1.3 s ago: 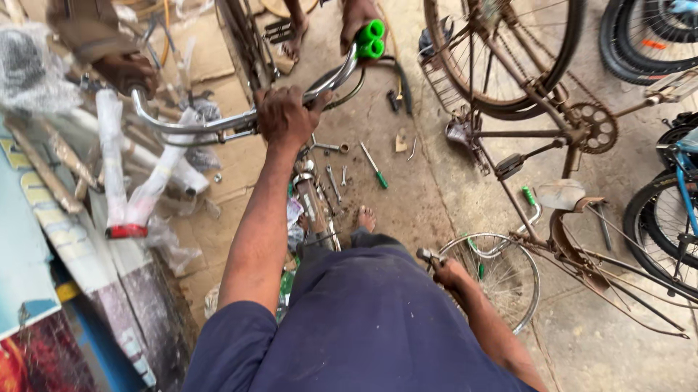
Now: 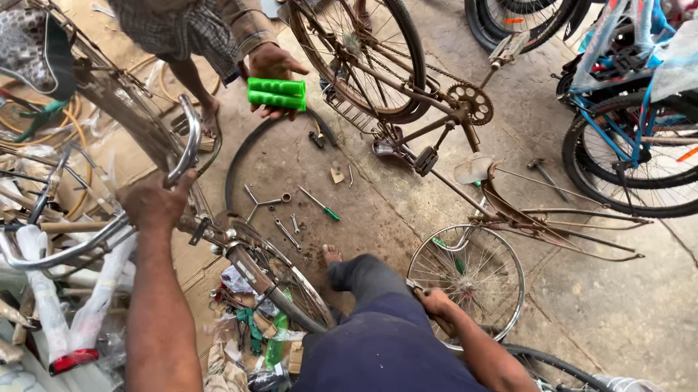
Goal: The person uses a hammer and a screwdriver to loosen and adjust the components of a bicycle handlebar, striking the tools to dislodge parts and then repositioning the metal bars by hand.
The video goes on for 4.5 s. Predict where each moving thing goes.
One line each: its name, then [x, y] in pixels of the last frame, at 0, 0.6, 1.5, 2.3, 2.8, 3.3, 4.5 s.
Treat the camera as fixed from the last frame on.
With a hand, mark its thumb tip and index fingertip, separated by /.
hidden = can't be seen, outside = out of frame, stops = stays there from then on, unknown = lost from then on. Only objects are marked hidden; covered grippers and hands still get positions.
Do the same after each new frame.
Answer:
steel hammer with wooden handle: [423, 296] [345, 244] [149, 371] outside outside outside outside
green handlebar grip: [277, 87] [277, 87] [292, 112] [206, 340] [219, 376] [234, 340] outside
green handlebar grip: [276, 100] [276, 100] [304, 114] [218, 343] outside [205, 246] [246, 356]
left hand: [194, 180]/[170, 197] [278, 272]/[282, 268] [159, 351]/[144, 338] outside outside outside outside
right hand: [414, 296]/[417, 301] [362, 264]/[351, 234] [265, 177]/[245, 142] outside outside [166, 353]/[126, 361] outside

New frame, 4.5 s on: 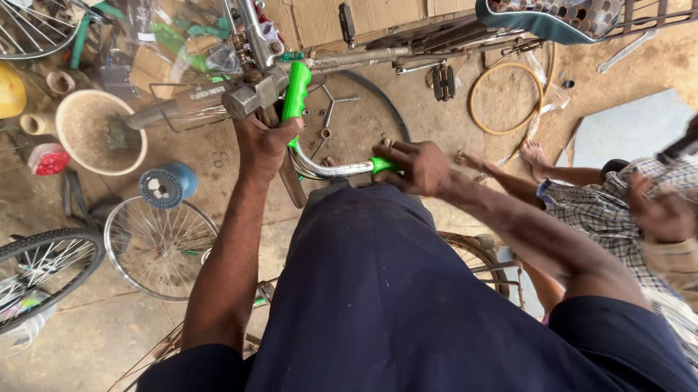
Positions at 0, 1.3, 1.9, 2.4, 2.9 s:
steel hammer with wooden handle: [263, 111] [273, 122] [260, 207] [298, 223] [305, 238]
green handlebar grip: [294, 100] [310, 111] [290, 152] [319, 144] [344, 146]
green handlebar grip: [390, 164] [414, 154] [452, 158] stops
left hand: [299, 122]/[285, 78] [313, 135]/[306, 104] [324, 202]/[310, 143] [350, 197]/[291, 151] [337, 247]/[313, 145]
right hand: [378, 178]/[375, 152] [382, 154]/[384, 117] [341, 236]/[333, 193] [346, 218]/[342, 151] [344, 182]/[343, 147]

